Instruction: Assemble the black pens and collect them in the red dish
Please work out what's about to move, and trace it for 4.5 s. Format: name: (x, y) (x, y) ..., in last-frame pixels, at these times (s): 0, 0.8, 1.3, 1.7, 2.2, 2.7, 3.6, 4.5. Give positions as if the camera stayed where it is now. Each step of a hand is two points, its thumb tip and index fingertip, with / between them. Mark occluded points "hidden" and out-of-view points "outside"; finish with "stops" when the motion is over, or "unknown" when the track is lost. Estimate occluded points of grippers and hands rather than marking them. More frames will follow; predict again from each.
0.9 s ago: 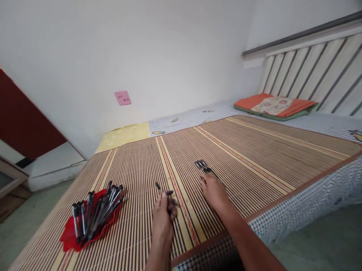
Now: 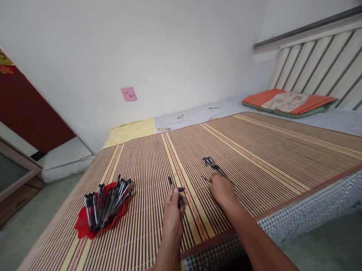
black pen barrel: (172, 186) (165, 188) (177, 188) (183, 186) (189, 187) stops
thin pen refill: (206, 179) (180, 178) (191, 184) (199, 179) (207, 166) (208, 166) (195, 175) hidden
left hand: (179, 187)/(181, 191) (183, 191)/(180, 191) (191, 194)/(189, 197) (185, 188)/(191, 190) (187, 190)/(193, 192) (189, 189)/(195, 191) (190, 191)/(196, 197) (189, 191)/(195, 199)
right hand: (214, 182)/(213, 182) (181, 180)/(182, 182) (193, 173)/(191, 173) (204, 164)/(203, 166) (219, 156)/(218, 157) (220, 156)/(218, 156) (196, 171)/(192, 171) (193, 173)/(190, 175)

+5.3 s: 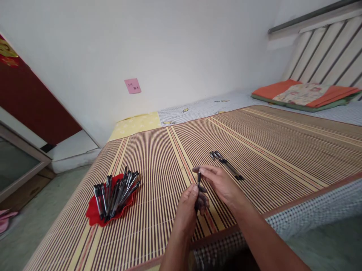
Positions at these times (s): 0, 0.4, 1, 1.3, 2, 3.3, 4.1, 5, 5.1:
black pen barrel: (198, 185) (195, 185) (191, 183) (186, 182) (187, 183) (192, 187) (189, 186) (146, 182) (133, 183)
black and clear pen cap: (212, 156) (212, 156) (212, 156) (212, 156) (204, 170) (191, 175) (186, 175) (147, 171) (134, 173)
left hand: (199, 184)/(204, 192) (197, 184)/(199, 191) (197, 184)/(193, 191) (191, 183)/(189, 190) (191, 183)/(189, 189) (197, 189)/(195, 190) (194, 194)/(190, 197) (145, 193)/(146, 189) (133, 195)/(133, 192)
right hand: (199, 168)/(197, 171) (195, 170)/(192, 172) (195, 168)/(194, 171) (207, 164)/(210, 157) (207, 171)/(206, 169) (191, 175)/(190, 176) (185, 181)/(190, 186) (185, 179)/(186, 181) (185, 179)/(186, 181)

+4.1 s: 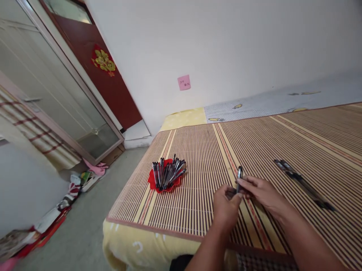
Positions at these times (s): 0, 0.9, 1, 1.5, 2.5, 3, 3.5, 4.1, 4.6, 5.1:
black pen barrel: (238, 185) (193, 168) (182, 166) hidden hidden hidden hidden hidden hidden hidden
black and clear pen cap: (240, 172) (200, 159) (188, 157) hidden hidden hidden hidden hidden hidden hidden
black pen barrel: (305, 189) (305, 189) (305, 189) (305, 189) (276, 181) (234, 176) stops
black pen barrel: (312, 189) (312, 189) (312, 189) (312, 189) (312, 189) (310, 183) (309, 177) (333, 177) (306, 181) (302, 178)
left hand: (243, 195)/(238, 197) (192, 177)/(192, 174) (181, 175)/(182, 173) (201, 183)/(206, 184) (241, 190)/(240, 191) (247, 181)/(245, 184) (242, 181)/(241, 186) (243, 181)/(242, 186) (244, 181)/(242, 186) (241, 180)/(240, 187)
right hand: (235, 178)/(238, 186) (234, 177)/(233, 179) (234, 177)/(233, 180) (237, 182)/(234, 184) (285, 191)/(282, 191) (286, 179)/(279, 176) (307, 183)/(303, 183) (323, 181)/(328, 179) (301, 186)/(300, 184) (286, 185)/(285, 185)

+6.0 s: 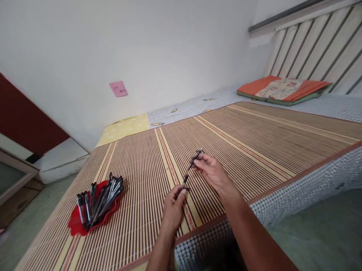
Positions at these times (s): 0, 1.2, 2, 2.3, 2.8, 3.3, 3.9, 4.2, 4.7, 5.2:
black pen barrel: (184, 184) (184, 184) (176, 179) (172, 178) (170, 179) (169, 179) (173, 180) (177, 180) (177, 184) (179, 184)
thin pen refill: (192, 165) (197, 160) (175, 169) (172, 168) (171, 168) (170, 167) (176, 169) hidden hidden hidden
black and clear pen cap: (199, 153) (199, 153) (199, 153) (199, 153) (195, 152) (192, 151) (186, 156) (180, 160) (178, 171) (181, 169)
left hand: (187, 189)/(189, 189) (186, 189)/(189, 189) (177, 184)/(180, 183) (172, 181)/(178, 181) (169, 181)/(176, 181) (167, 181)/(175, 182) (173, 182)/(180, 184) (176, 182)/(183, 184) (177, 185)/(182, 185) (179, 186)/(183, 188)
right hand: (194, 161)/(194, 159) (197, 160)/(194, 157) (219, 151)/(216, 147) (204, 150)/(201, 150) (196, 152)/(198, 151) (194, 151)/(194, 150) (183, 157)/(184, 153) (178, 160)/(178, 156) (174, 175)/(177, 173) (179, 166)/(176, 166)

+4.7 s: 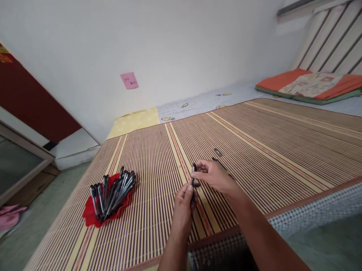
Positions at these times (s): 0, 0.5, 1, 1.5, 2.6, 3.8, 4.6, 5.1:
black and clear pen cap: (194, 170) (198, 168) (207, 155) (202, 168) (205, 165) (204, 168) hidden hidden
right hand: (191, 175)/(193, 172) (197, 166)/(193, 165) (207, 153)/(206, 152) (195, 171)/(193, 171) (199, 166)/(194, 165) (194, 170)/(194, 170) (196, 168)/(196, 171) (194, 169)/(197, 173)

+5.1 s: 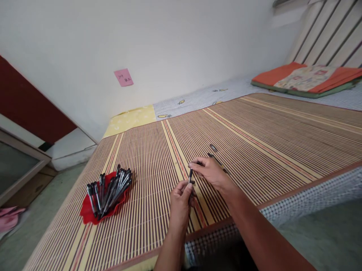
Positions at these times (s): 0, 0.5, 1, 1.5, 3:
left hand: (193, 183)/(194, 184) (190, 182)/(192, 186) (185, 180)/(188, 186) (187, 181)/(187, 185) (189, 182)/(191, 186)
right hand: (189, 164)/(191, 168) (185, 169)/(188, 174) (179, 173)/(184, 177) (185, 166)/(186, 171) (186, 164)/(182, 164)

